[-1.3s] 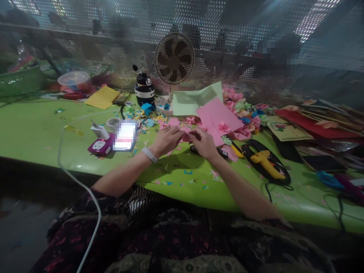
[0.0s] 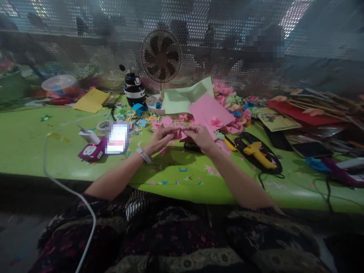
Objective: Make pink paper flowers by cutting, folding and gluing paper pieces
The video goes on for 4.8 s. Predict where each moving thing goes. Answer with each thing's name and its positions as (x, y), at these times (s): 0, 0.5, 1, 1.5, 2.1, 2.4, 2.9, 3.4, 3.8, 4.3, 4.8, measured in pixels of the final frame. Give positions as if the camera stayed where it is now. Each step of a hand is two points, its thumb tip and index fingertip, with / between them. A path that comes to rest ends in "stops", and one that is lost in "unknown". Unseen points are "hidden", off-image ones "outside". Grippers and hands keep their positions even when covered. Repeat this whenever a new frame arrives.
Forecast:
left hand: (176, 135)/(182, 130) (175, 128)/(174, 131) (176, 129)/(174, 132) (175, 130)/(175, 130) (179, 138)/(181, 125) (180, 138)/(181, 128) (180, 136)/(180, 127) (178, 139)/(181, 127) (171, 133)/(178, 128) stops
right hand: (180, 131)/(180, 131) (186, 127)/(181, 125) (185, 128)/(182, 125) (183, 129)/(182, 126) (181, 129)/(181, 124) (181, 129)/(183, 124) (179, 131)/(178, 127) (183, 135)/(179, 126) (185, 133)/(178, 128) (187, 131)/(179, 130) (183, 135)/(174, 132)

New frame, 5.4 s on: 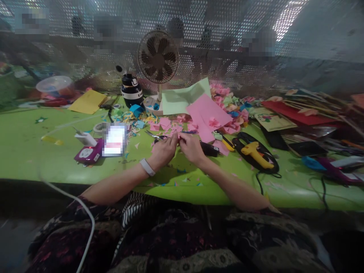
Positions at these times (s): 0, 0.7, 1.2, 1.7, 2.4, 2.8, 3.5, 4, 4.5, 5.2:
left hand: (173, 142)/(178, 132) (170, 127)/(170, 127) (176, 132)/(174, 131) (174, 131)/(174, 129) unknown
right hand: (180, 139)/(176, 143) (182, 132)/(178, 127) (181, 133)/(177, 125) (181, 134)/(178, 138) (180, 136)/(181, 141) (182, 138)/(184, 140) (181, 144)/(181, 147) (185, 132)/(185, 136) (184, 125)/(182, 127) (199, 135)/(196, 134)

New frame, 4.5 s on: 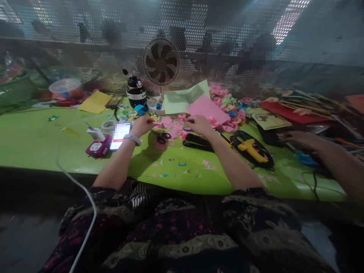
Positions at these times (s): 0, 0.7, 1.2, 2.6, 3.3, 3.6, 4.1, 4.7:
black-handled scissors: (161, 136) (161, 136) (161, 136) (160, 137) (173, 128) (183, 124) (189, 121) (181, 126)
small pink paper square: hidden hidden hidden (159, 115) (162, 118) (169, 126) (174, 127) (168, 121)
purple pen-shaped quilling tool: hidden (201, 129) (190, 132) stops
left hand: (159, 127)/(156, 126) (172, 137)/(176, 134) (172, 138)/(175, 136) (158, 118)/(154, 118) (160, 119)/(158, 119) (166, 129)/(165, 129) (175, 127)/(173, 129) (174, 124)/(169, 126)
right hand: (185, 123)/(183, 125) (199, 132)/(196, 131) (190, 138)/(186, 136) (159, 142)/(164, 137) (171, 130)/(173, 127) (178, 125)/(187, 116) (180, 129)/(193, 110) (179, 133)/(181, 122)

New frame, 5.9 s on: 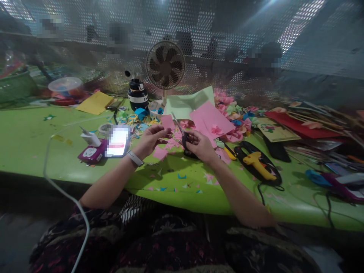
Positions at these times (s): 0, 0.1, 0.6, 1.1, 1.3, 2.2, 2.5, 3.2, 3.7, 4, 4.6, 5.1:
black-handled scissors: (181, 133) (178, 137) (177, 140) (176, 140) (176, 140) (175, 141) (175, 142) (176, 141) (175, 142) (176, 142) (175, 152) (171, 156)
small pink paper square: (167, 122) (166, 125) (161, 120) (163, 122) (163, 123) (162, 123) (162, 127) (164, 128) (166, 129) (166, 130) (164, 137) (159, 154)
left hand: (170, 130)/(166, 130) (171, 131)/(168, 131) (169, 125)/(165, 128) (170, 128)/(167, 130) (169, 128)/(167, 130) (169, 129)/(165, 131) (165, 124)/(161, 130) (167, 127)/(161, 134) (168, 127)/(162, 133) (166, 126)/(163, 131) (167, 129)/(170, 128) (157, 124)/(158, 122)
right hand: (180, 144)/(180, 134) (179, 145)/(180, 135) (172, 147)/(174, 144) (172, 147)/(174, 145) (171, 147)/(174, 145) (172, 146)/(174, 149) (171, 148)/(174, 149) (172, 147)/(175, 149) (170, 147)/(175, 151) (170, 147)/(175, 151) (165, 151)/(173, 157) (169, 159)/(169, 158)

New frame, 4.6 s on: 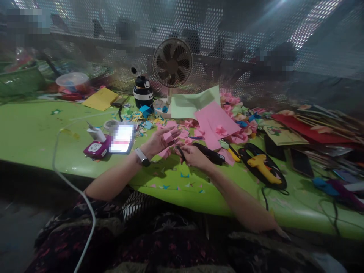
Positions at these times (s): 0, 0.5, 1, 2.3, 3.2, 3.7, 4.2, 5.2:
black-handled scissors: (180, 151) (175, 155) (171, 163) stops
small pink paper square: (169, 136) (163, 152) stops
thin pink paper strip: hidden (160, 123) (162, 123) (172, 129) (178, 132) (183, 131) (183, 141) (174, 132)
left hand: (172, 128)/(175, 127) (162, 123)/(163, 120) (166, 124)/(165, 124) (171, 124)/(171, 123) (177, 132)/(176, 136) (178, 134)/(178, 135) (181, 142)/(181, 140) (176, 132)/(173, 133)
right hand: (169, 150)/(177, 156) (172, 158)/(172, 156) (172, 167)/(172, 159) (168, 139)/(174, 141) (178, 133)/(180, 136) (188, 128)/(189, 133) (183, 144)/(182, 147) unknown

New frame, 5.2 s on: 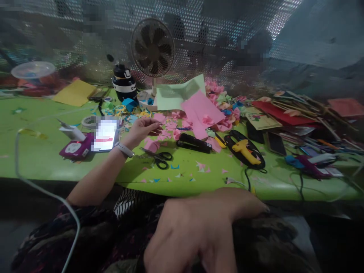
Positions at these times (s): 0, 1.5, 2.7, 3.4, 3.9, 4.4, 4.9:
purple pen-shaped quilling tool: (184, 129) (173, 129) (174, 130) (172, 133) stops

